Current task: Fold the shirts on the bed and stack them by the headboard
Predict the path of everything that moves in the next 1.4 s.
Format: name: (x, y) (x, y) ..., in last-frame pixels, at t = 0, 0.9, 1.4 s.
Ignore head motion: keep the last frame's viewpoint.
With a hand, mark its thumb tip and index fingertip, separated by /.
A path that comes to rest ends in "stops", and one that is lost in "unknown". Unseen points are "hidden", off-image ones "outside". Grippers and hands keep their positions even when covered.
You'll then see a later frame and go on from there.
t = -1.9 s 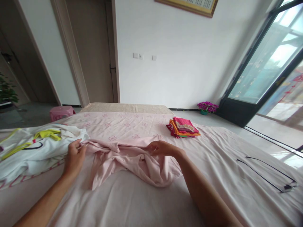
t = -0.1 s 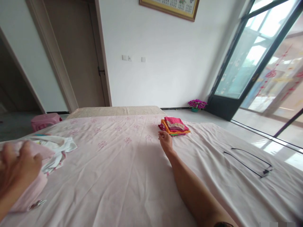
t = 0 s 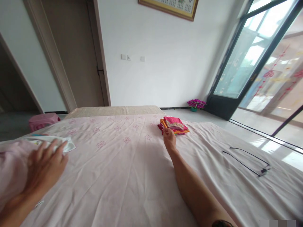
bright pinkish-red shirt: (174, 123) (159, 127) (131, 158)
left hand: (74, 156)/(74, 145) (88, 160)/(90, 153) (86, 159)/(89, 153)
right hand: (165, 133)/(164, 129) (159, 122)/(156, 119) (136, 132)/(135, 136)

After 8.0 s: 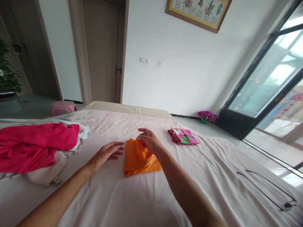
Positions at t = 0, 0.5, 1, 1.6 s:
orange shirt: (141, 158) (141, 158) (122, 158) (123, 158)
left hand: (119, 144)/(123, 143) (127, 152)/(123, 142) (95, 139)/(99, 136) (107, 153)/(109, 154)
right hand: (138, 137)/(137, 130) (148, 142)/(146, 136) (139, 152)/(136, 147) (141, 154)/(138, 153)

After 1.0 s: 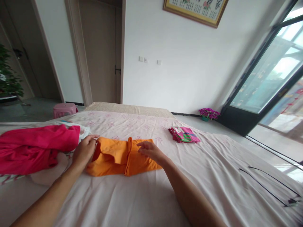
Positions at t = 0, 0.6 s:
left hand: (96, 139)/(99, 136) (108, 153)/(110, 154)
right hand: (140, 151)/(136, 146) (141, 153)/(139, 152)

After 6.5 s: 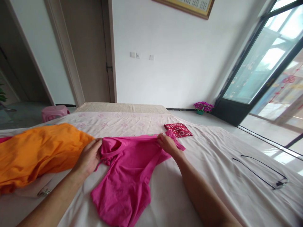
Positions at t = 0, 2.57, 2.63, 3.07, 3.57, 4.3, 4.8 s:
magenta shirt with green and white print: (129, 170) (16, 153) stops
dark red shirt with white lettering: (178, 130) (142, 142) (142, 143) (140, 145) (134, 148) (123, 151) (113, 166)
right hand: (159, 139)/(158, 139) (160, 126)/(159, 123) (158, 130)/(156, 126) (147, 141)/(146, 140) (162, 123)/(162, 125) (142, 145)/(140, 145) (142, 153)/(138, 147)

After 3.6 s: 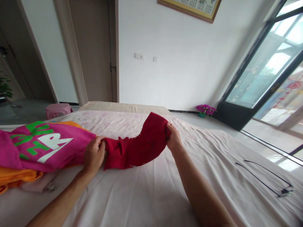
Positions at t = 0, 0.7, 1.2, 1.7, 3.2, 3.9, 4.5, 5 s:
dark red shirt with white lettering: (137, 148) (126, 151) (116, 165) (118, 163) hidden (8, 142) stops
left hand: (104, 141)/(106, 138) (91, 138)/(93, 136) (75, 136)/(78, 135) unknown
right hand: (166, 125)/(166, 126) (146, 146)/(143, 146) (145, 154)/(142, 147) (155, 133)/(153, 138) (161, 139)/(159, 138) (174, 155)/(175, 148) (187, 159)/(189, 152) (188, 159)/(189, 152)

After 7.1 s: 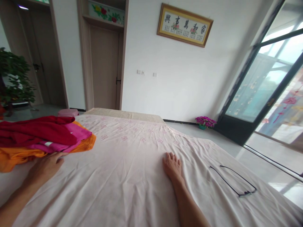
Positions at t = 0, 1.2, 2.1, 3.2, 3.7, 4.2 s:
dark red shirt with white lettering: (36, 132) (36, 132) (40, 130) (108, 148) stops
left hand: (62, 158)/(66, 154) (63, 157)/(70, 153) (38, 120)/(41, 121) (91, 133)/(94, 131) (65, 145)/(75, 141) unknown

